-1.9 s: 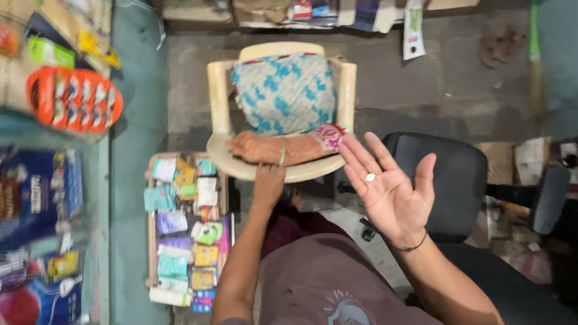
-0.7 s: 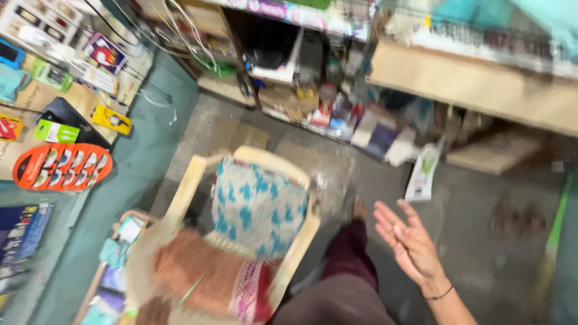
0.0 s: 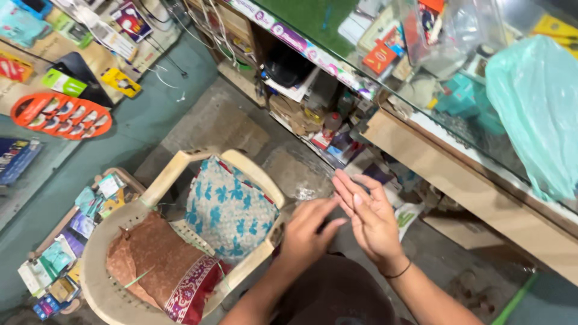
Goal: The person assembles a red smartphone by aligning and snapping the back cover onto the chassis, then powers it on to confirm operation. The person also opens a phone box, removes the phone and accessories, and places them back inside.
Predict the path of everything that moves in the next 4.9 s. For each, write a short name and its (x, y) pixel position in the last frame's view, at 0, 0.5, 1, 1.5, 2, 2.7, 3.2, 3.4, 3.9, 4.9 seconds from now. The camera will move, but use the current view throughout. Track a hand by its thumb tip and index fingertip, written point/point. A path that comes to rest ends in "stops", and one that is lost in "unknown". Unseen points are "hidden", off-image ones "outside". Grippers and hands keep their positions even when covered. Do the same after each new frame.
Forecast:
left hand: (337, 222)/(331, 202) (311, 87)/(315, 73) outside outside outside outside outside outside outside outside
right hand: (359, 197)/(357, 176) (325, 77)/(333, 58) outside outside outside outside outside outside outside outside

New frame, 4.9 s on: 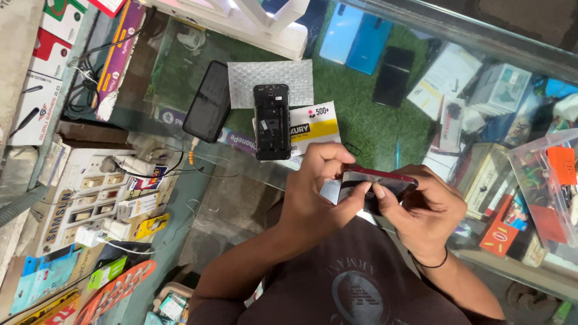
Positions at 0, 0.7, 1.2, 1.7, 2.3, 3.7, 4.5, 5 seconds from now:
small white fingerprint sensor: hidden (377, 219) hidden hidden (356, 168) (346, 155) (358, 148) (373, 134)
red phone back cover: (375, 186) (398, 188) (370, 193) (358, 191) (352, 189) (346, 174) (357, 168) (370, 156)
black smartphone chassis: (272, 122) (272, 122) (272, 122) (272, 122) (272, 122) (272, 122) (274, 113) (287, 129)
left hand: (365, 186)/(348, 160) (358, 227)/(353, 227) (357, 189)/(354, 178) (354, 178)/(350, 172) (351, 169)/(350, 160) (323, 144)/(314, 137) (291, 135)/(257, 112) (284, 132)/(281, 120)
right hand: (377, 186)/(391, 181) (398, 227)/(395, 223) (380, 197)/(393, 183) (366, 180)/(368, 168) (401, 165)/(369, 150) (377, 172)/(335, 169) (387, 165)/(343, 159) (402, 157)/(357, 143)

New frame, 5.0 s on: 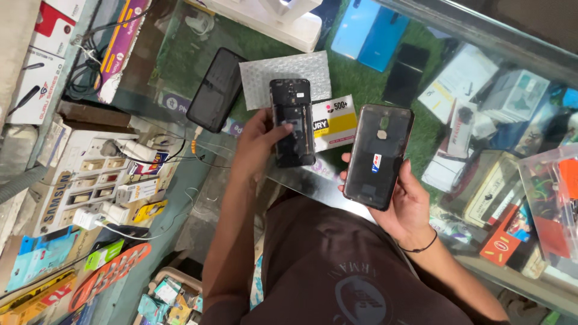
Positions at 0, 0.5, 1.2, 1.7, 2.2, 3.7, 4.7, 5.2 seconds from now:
small white fingerprint sensor: (381, 135) (369, 132) (363, 134) hidden hidden hidden hidden hidden
red phone back cover: (377, 157) (367, 155) (361, 157) (353, 162) (350, 163) (352, 188) (365, 186) (367, 179)
black smartphone chassis: (293, 123) (315, 148) (330, 160) (346, 160) (346, 160) (348, 191) (362, 190) (366, 186)
left hand: (289, 126)/(288, 114) (288, 130)/(330, 129) (316, 142)/(347, 134) (340, 147)/(349, 135) (341, 144)/(352, 130) (343, 186)/(345, 179) (346, 197)/(352, 175) (348, 190)/(341, 174)
right hand: (410, 160)/(364, 143) (386, 165)/(367, 144) (371, 165)/(363, 145) (348, 175)/(358, 148) (345, 180)/(356, 150) (362, 197)/(369, 182) (386, 194)/(391, 184) (411, 192)/(414, 183)

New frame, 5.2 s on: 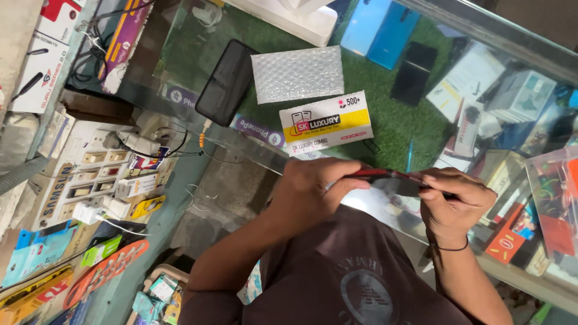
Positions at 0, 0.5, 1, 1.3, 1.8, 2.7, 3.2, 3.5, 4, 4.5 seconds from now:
red phone back cover: (379, 176) (378, 184) (362, 183) (346, 175) (338, 169) (344, 183) (349, 187) (361, 190) stops
black smartphone chassis: (381, 182) (378, 186) (361, 187) (346, 178) (337, 172) (343, 188) (348, 191) hidden hidden hidden
left hand: (363, 186)/(356, 170) (325, 178)/(334, 157) (307, 173)/(317, 164) (296, 169)/(304, 159) (296, 162)/(294, 151) (322, 183)/(334, 172) (343, 201)/(343, 170) (356, 199)/(355, 186) (358, 203)/(355, 186) (348, 194)/(353, 184)
right hand: (422, 189)/(425, 181) (408, 195)/(411, 183) (405, 192)/(406, 178) (396, 193)/(402, 169) (389, 187)/(396, 168) (363, 197)/(375, 166) (365, 188)/(374, 179) (360, 192)/(370, 180) (368, 193)/(377, 186) (369, 192)/(379, 181)

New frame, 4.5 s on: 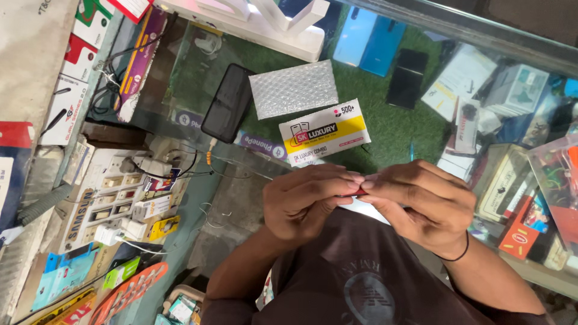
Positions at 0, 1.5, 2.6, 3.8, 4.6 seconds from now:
red phone back cover: (359, 190) (369, 194) (330, 178) (371, 147) (379, 146)
black smartphone chassis: hidden (368, 198) (330, 181) (372, 156) (355, 144)
left hand: (345, 195)/(348, 185) (345, 202)/(337, 190) (294, 179)/(289, 169) (327, 172)/(325, 156) (337, 181)/(337, 154)
right hand: (366, 192)/(374, 181) (393, 210)/(395, 183) (392, 190)/(395, 173) (412, 151)/(416, 136) (385, 152)/(367, 125)

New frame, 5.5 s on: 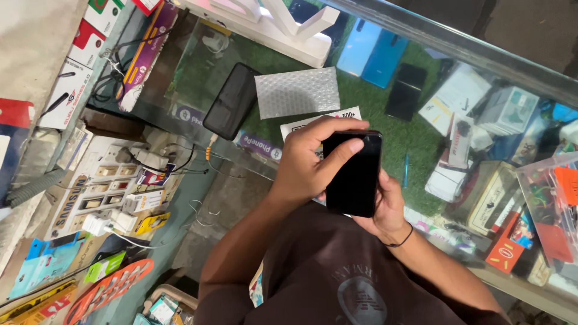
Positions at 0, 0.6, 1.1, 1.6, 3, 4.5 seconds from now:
small white fingerprint sensor: hidden hidden (355, 182) (354, 185) (360, 173) (365, 189)
black smartphone chassis: (352, 173) (351, 182) (361, 184) (360, 184) (364, 175) (370, 189)
left hand: (356, 142)/(360, 119) (354, 149)/(360, 141) (327, 219)/(334, 190) (340, 204)/(329, 151) (349, 198)/(343, 161) (329, 189)/(337, 151)
right hand: (384, 169)/(346, 158) (381, 183)/(351, 155) (355, 216)/(378, 175) (349, 214)/(392, 192) (356, 205)/(369, 162) (354, 216)/(378, 176)

